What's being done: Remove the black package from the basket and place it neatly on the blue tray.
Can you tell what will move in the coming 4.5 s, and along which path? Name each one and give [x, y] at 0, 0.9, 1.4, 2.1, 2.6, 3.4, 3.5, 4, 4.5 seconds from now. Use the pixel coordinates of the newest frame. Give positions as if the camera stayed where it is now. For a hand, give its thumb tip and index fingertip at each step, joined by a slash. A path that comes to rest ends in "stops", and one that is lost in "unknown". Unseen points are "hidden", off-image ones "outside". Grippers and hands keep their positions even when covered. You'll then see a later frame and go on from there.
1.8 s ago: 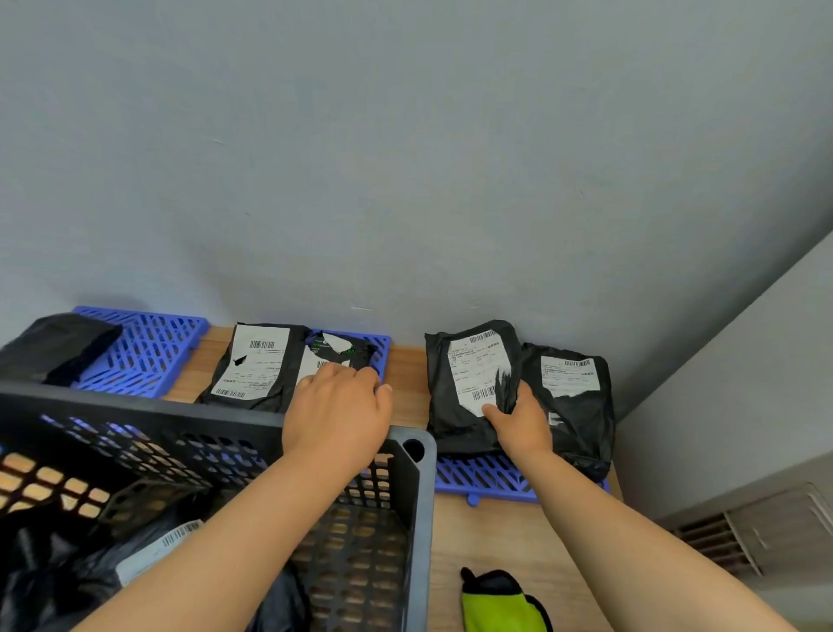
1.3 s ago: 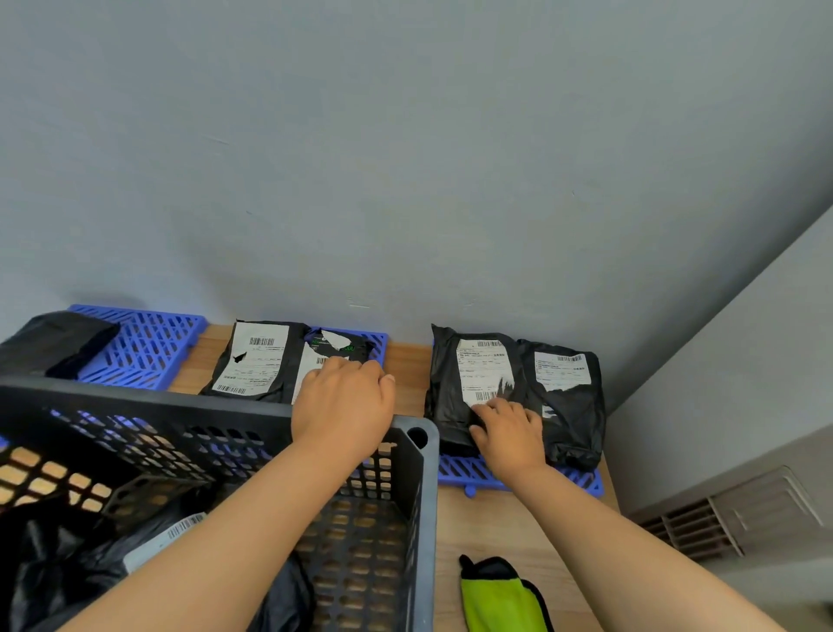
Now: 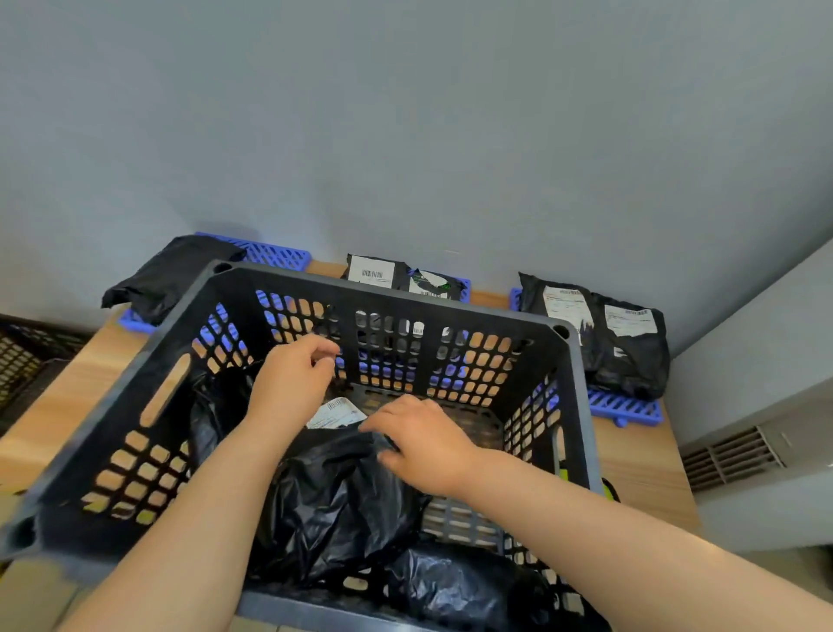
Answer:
black package with short torn label: [345, 489] [385, 390] [374, 352] [418, 264] [483, 253] [529, 265] [558, 262] [648, 308] [634, 331]
left hand: [325, 353]/[337, 343] [370, 342]/[339, 310] [355, 332]/[344, 325] [286, 295]/[334, 302] [363, 322]/[360, 306] [511, 306]/[503, 285] [545, 299]/[540, 278] [599, 306]/[582, 303] [586, 306]/[576, 319]
right hand: [378, 449]/[358, 418] [415, 371]/[420, 381] [407, 372]/[423, 308] [449, 308]/[458, 281] [512, 270]/[510, 256] [559, 296]/[573, 260] [591, 294]/[600, 265] [680, 322]/[678, 319] [653, 341]/[674, 324]

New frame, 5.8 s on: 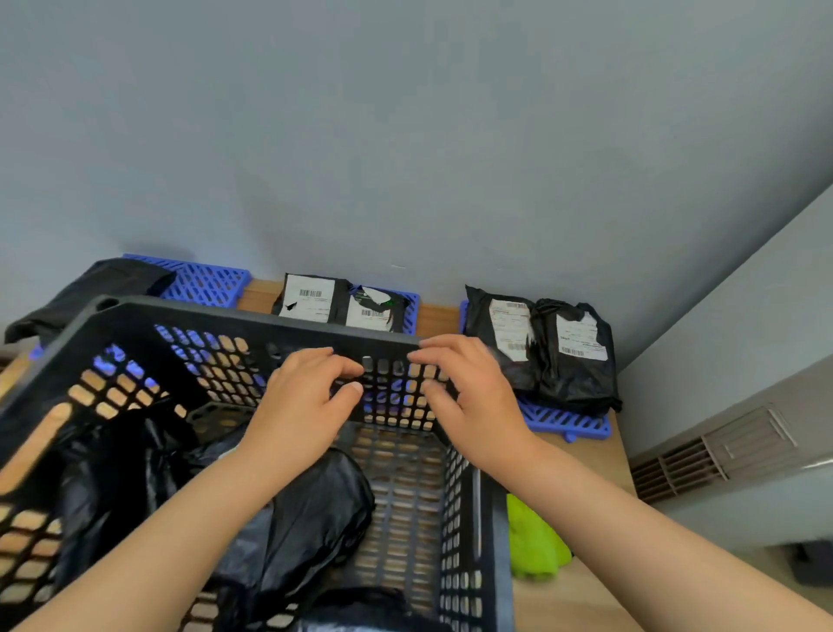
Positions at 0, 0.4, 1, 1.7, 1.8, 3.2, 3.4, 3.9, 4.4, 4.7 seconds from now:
plain black package: [364, 612] [364, 612] [352, 593] [353, 507] [345, 461] [111, 337] [12, 278] outside [123, 291] [148, 306]
left hand: [355, 377]/[363, 360] [261, 425]/[270, 401] [239, 457]/[254, 434] [235, 447]/[230, 405] [231, 441]/[222, 398] [78, 360]/[66, 339] outside outside [78, 286]/[85, 276] [110, 306]/[110, 292]
right hand: [425, 381]/[410, 356] [315, 541]/[298, 516] [325, 556]/[344, 498] [337, 487]/[348, 444] [335, 448]/[347, 397] [177, 393]/[181, 340] [85, 338]/[76, 289] [29, 245]/[38, 221] [104, 251]/[117, 254] [109, 252]/[128, 259]

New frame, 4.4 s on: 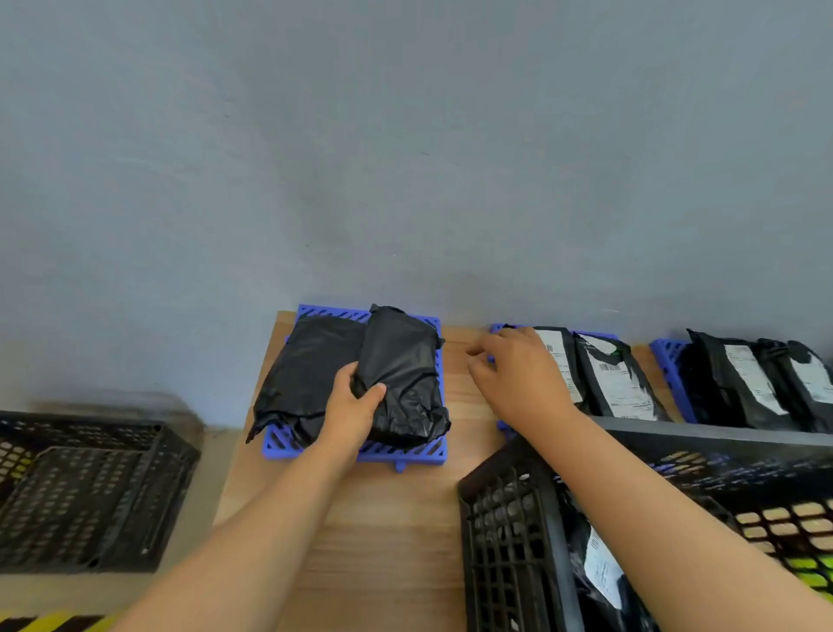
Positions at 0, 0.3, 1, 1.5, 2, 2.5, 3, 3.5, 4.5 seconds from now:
ripped black package with white labels: outside outside outside outside outside outside outside outside [802, 629]
left hand: [380, 380]/[363, 361] [392, 394]/[370, 372] [395, 420]/[390, 370] [343, 406]/[319, 385] [425, 422]/[404, 380] [540, 470]/[527, 410] [733, 546]/[690, 458] [764, 558]/[741, 489] [756, 618]/[672, 513]
right hand: [478, 354]/[470, 351] [478, 354]/[476, 355] [475, 355]/[472, 352] [481, 356]/[481, 360] [488, 342]/[474, 340] [649, 487]/[619, 476] [636, 607]/[666, 530] [712, 618]/[706, 546] [818, 556]/[769, 522]

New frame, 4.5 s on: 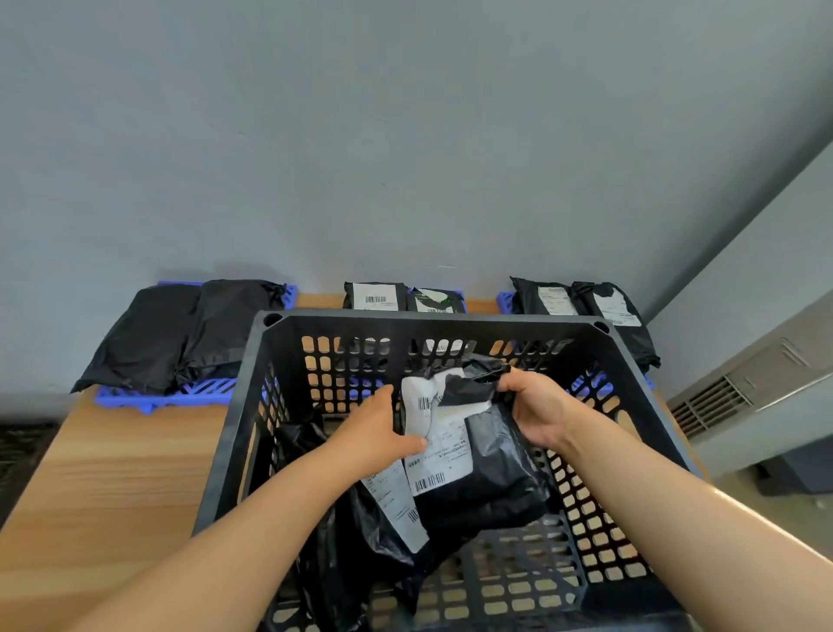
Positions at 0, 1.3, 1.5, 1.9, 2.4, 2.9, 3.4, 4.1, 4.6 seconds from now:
ripped black package with white labels: [471, 450] [483, 304] [491, 224] [450, 278] [442, 306] [436, 286] stops
black package with large punctured label: [394, 511] [394, 511] [394, 511] [394, 511] [394, 511] [394, 511] [394, 511] [410, 507] [441, 442]
left hand: [428, 441]/[396, 383] [441, 294]/[422, 277] [406, 269]/[394, 258] [392, 284]/[371, 303] [390, 288]/[366, 304] [391, 289]/[367, 308] [394, 287]/[370, 301] [394, 290]/[367, 314] [398, 293]/[380, 288]
right hand: [489, 395]/[470, 381] [483, 322]/[486, 298] [488, 244]/[491, 229] [449, 281]/[452, 278] [444, 314]/[457, 309] [453, 247]/[460, 224] [421, 393]/[405, 366] [424, 497]/[438, 493] [449, 448]/[464, 443]

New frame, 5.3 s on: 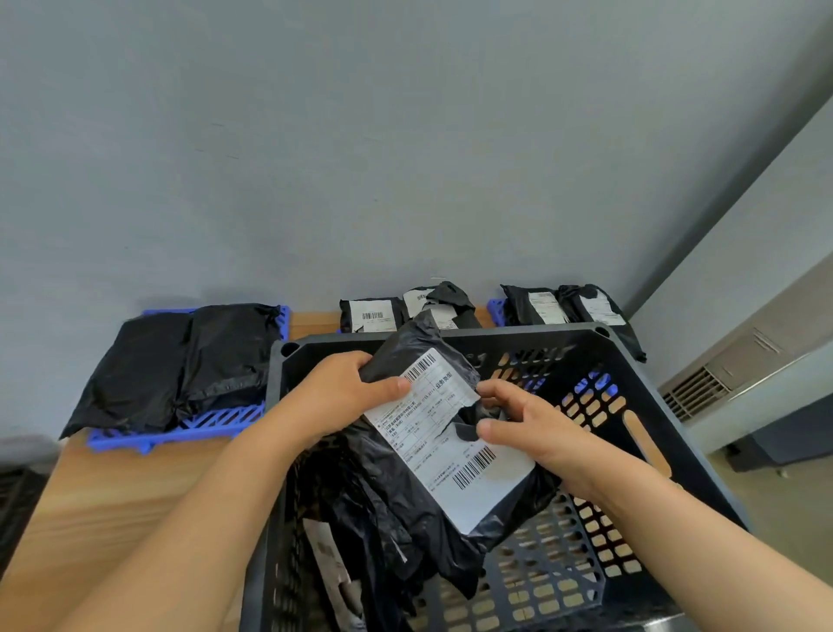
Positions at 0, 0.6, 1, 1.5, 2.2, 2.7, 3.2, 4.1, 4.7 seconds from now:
black package with large punctured label: [445, 443] [421, 325] [394, 270] [373, 323] [373, 316] stops
black package with white label scraps: [375, 541] [375, 541] [375, 541] [375, 541] [375, 541] [375, 541] [395, 504] [458, 378] [398, 327]
left hand: [414, 383]/[397, 384] [362, 249]/[360, 251] [334, 284]/[328, 284] [336, 291]/[335, 296] [343, 295]/[336, 319] [379, 318]/[364, 304] [369, 379]/[355, 347] [411, 376]/[377, 352] [382, 354]/[364, 344]
right hand: [472, 433]/[462, 404] [444, 308]/[432, 297] [398, 257]/[403, 265] [377, 316]/[396, 307] [378, 267]/[375, 261] [431, 438]/[427, 425] [434, 492]/[449, 475] [515, 383]/[486, 350] [438, 376]/[429, 345]

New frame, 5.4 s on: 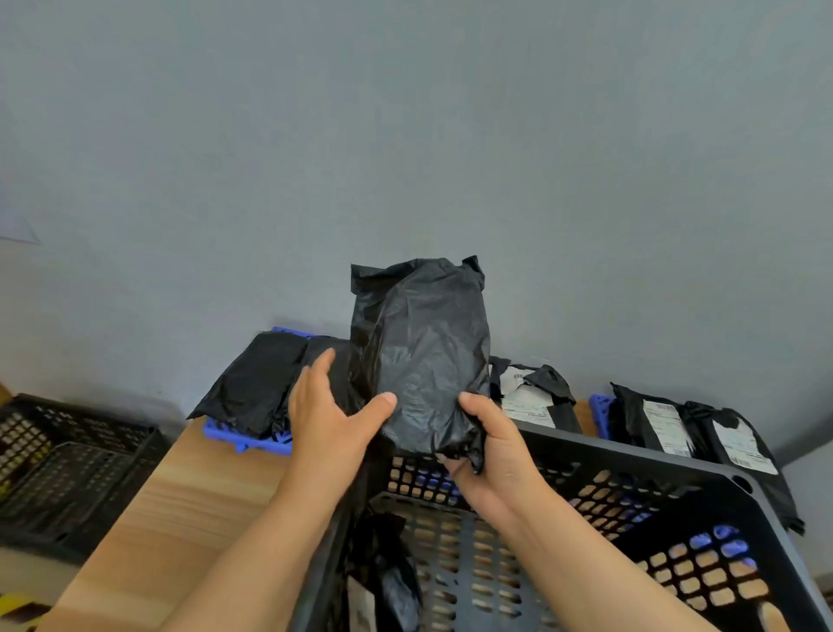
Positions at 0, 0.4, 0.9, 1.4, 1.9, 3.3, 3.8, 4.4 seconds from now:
black package with white label scraps: [419, 354] [312, 330] [268, 372] [263, 373] stops
black package with peeling barcode label: [384, 576] [384, 576] [384, 576] [384, 576] [384, 576] [457, 556] [553, 505] [628, 384]
left hand: [389, 392]/[334, 343] [284, 350]/[270, 341] [241, 373]/[239, 358] [231, 409]/[254, 385] [312, 383]/[331, 357] [435, 509]/[444, 404] [518, 496]/[506, 451] [560, 371]/[555, 368]
right hand: [453, 397]/[438, 378] [358, 351]/[357, 330] [359, 363]/[365, 360] [365, 363]/[368, 367] [377, 354]/[362, 340] [542, 533]/[523, 528] [634, 492]/[594, 484] [650, 424]/[649, 409]

